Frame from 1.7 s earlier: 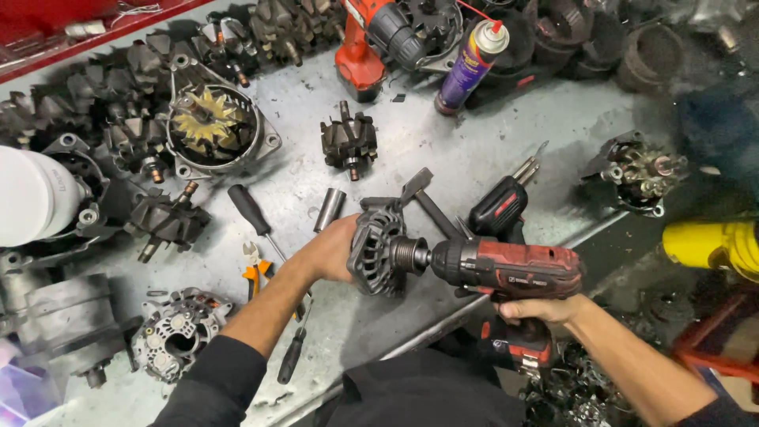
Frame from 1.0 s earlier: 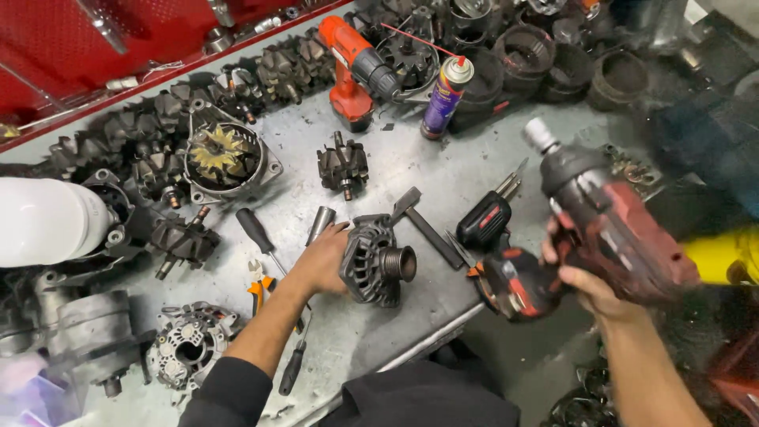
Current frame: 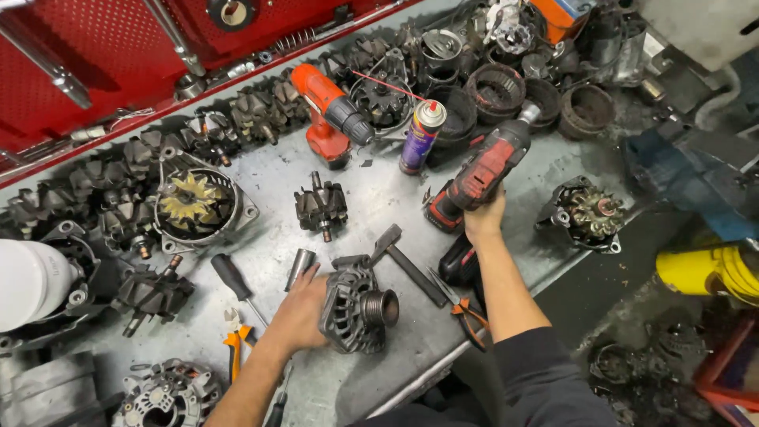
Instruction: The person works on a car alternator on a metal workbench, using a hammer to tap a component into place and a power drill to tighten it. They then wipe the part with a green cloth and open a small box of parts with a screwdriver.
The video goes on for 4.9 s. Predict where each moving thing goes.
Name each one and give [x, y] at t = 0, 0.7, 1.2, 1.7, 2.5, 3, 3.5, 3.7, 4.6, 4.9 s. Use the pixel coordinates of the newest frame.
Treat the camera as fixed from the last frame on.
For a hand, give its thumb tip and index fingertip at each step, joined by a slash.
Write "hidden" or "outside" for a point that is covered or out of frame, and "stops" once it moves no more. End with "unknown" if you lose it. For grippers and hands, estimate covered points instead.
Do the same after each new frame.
alternator half with rotor and pulley: [353, 308] [360, 306] [374, 306] [385, 307] [386, 307] [393, 302] [390, 305] [400, 302] [401, 317] [381, 314]
left hand: [342, 335]/[339, 286] [355, 318]/[337, 291] [372, 328]/[360, 300] [382, 324]/[373, 298] [383, 323]/[378, 298] [387, 323]/[381, 298] [322, 324]/[310, 301] [316, 327]/[315, 315] [371, 311]/[360, 296] [365, 327]/[351, 313]
right hand: [456, 185]/[479, 175] [458, 264]/[484, 223] [405, 352]/[411, 309] [411, 317]/[412, 334] [412, 342]/[411, 320] [420, 348]/[424, 330] [416, 347]/[422, 323] [424, 348]/[429, 320] [403, 366]/[406, 333] [381, 386]/[376, 337]

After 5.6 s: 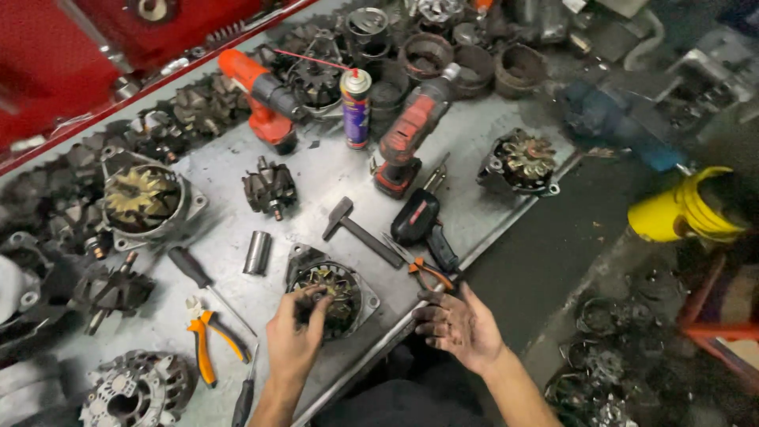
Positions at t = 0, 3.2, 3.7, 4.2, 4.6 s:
green cloth: hidden [500, 238] [583, 294] [686, 310] [621, 284]
right hand: [466, 284]/[425, 297] [510, 246]/[503, 240] outside/[664, 255] outside/[697, 247] [692, 367]/[663, 267]

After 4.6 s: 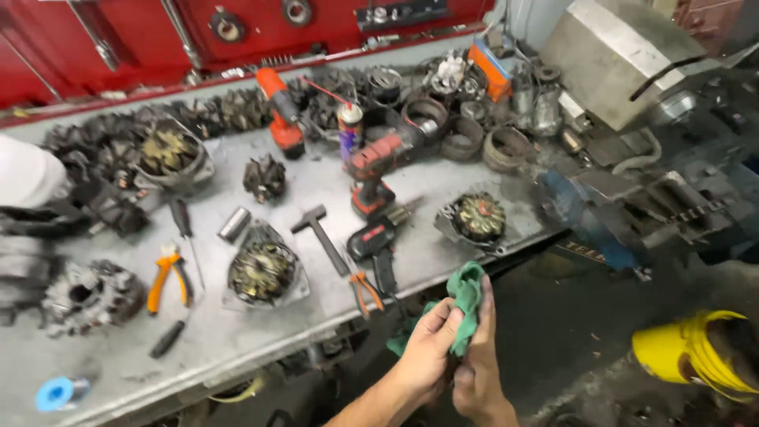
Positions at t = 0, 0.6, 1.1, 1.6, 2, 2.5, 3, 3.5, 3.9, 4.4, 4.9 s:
green cloth: [463, 304] [408, 267] [427, 313] [429, 302] [366, 317] [324, 314] [300, 314] [337, 304] [316, 304] [328, 310] [327, 303]
left hand: [460, 318]/[471, 320] [411, 286]/[425, 287] [427, 348]/[419, 357] [421, 321]/[420, 335] [358, 302]/[370, 309] [275, 304]/[246, 240] [282, 304]/[248, 241] [278, 311]/[254, 240] [291, 304]/[241, 245] [287, 308]/[249, 244] [285, 308]/[252, 244]
right hand: [469, 368]/[489, 292] [391, 302]/[436, 222] [464, 314]/[491, 223] [417, 338]/[459, 260] [379, 306]/[379, 283] [312, 264]/[314, 254] [308, 325]/[312, 318] [338, 275]/[341, 269] [313, 309]/[315, 305] [309, 243]/[311, 235] [307, 268]/[312, 249]

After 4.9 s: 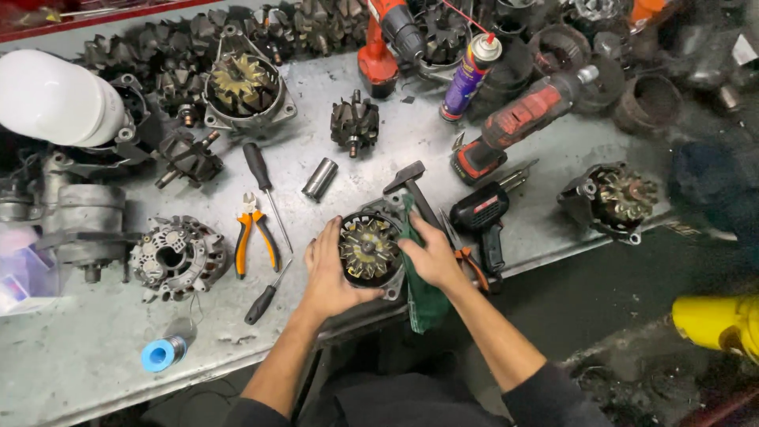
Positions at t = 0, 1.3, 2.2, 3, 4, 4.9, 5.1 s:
green cloth: [422, 285] [416, 310] [424, 308] [540, 372] hidden [596, 126] [596, 126]
left hand: [384, 294]/[342, 213] [389, 304]/[340, 226] [390, 304]/[343, 226] [489, 369]/[496, 353] [371, 289]/[341, 260] [396, 285]/[352, 215] [397, 277]/[362, 211]
right hand: [400, 242]/[403, 219] [415, 326]/[415, 276] [433, 300]/[411, 249] [558, 365]/[551, 320] unknown

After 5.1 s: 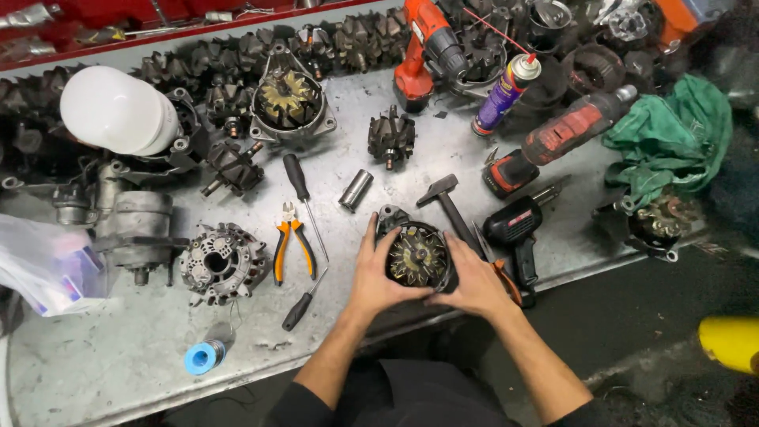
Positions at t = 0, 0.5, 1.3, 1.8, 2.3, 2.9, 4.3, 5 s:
alternator half with rotor and pulley: [415, 256] [401, 230] [404, 229] [401, 235] [399, 230] [395, 230] [382, 229] [387, 226]
left hand: [431, 293]/[397, 227] [420, 247]/[378, 210] [412, 238]/[381, 199] [398, 227]/[382, 201] [400, 227]/[383, 195] [385, 210]/[376, 204] [379, 230]/[349, 201] [373, 217]/[364, 200]
right hand: [425, 303]/[444, 231] [410, 270]/[436, 218] [409, 272]/[440, 226] [403, 281]/[433, 252] [397, 274]/[430, 247] [394, 273]/[426, 241] [387, 276]/[423, 238] [388, 276]/[421, 244]

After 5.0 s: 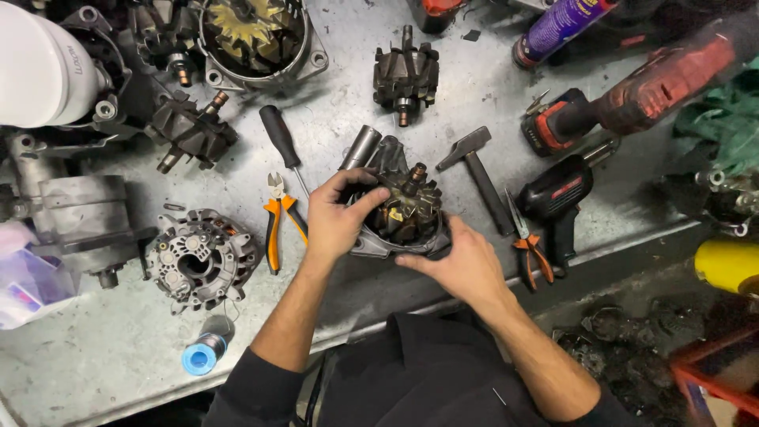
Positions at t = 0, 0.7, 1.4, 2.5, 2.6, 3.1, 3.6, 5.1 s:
alternator half with rotor and pulley: [404, 211] [403, 213] [404, 216] [397, 215] [398, 215] [398, 215] [402, 232] [426, 267]
left hand: [386, 203]/[374, 179] [408, 233]/[377, 170] [404, 232]/[390, 187] [402, 231]/[374, 179] [399, 232]/[370, 177] [400, 236]/[365, 184] [409, 249]/[378, 211] [429, 285]/[421, 270]
right hand: [405, 269]/[443, 221] [402, 270]/[438, 223] [401, 269]/[436, 221] [401, 269]/[437, 223] [401, 269]/[437, 222] [402, 270]/[441, 221] [412, 283]/[449, 230] [444, 315]/[465, 270]

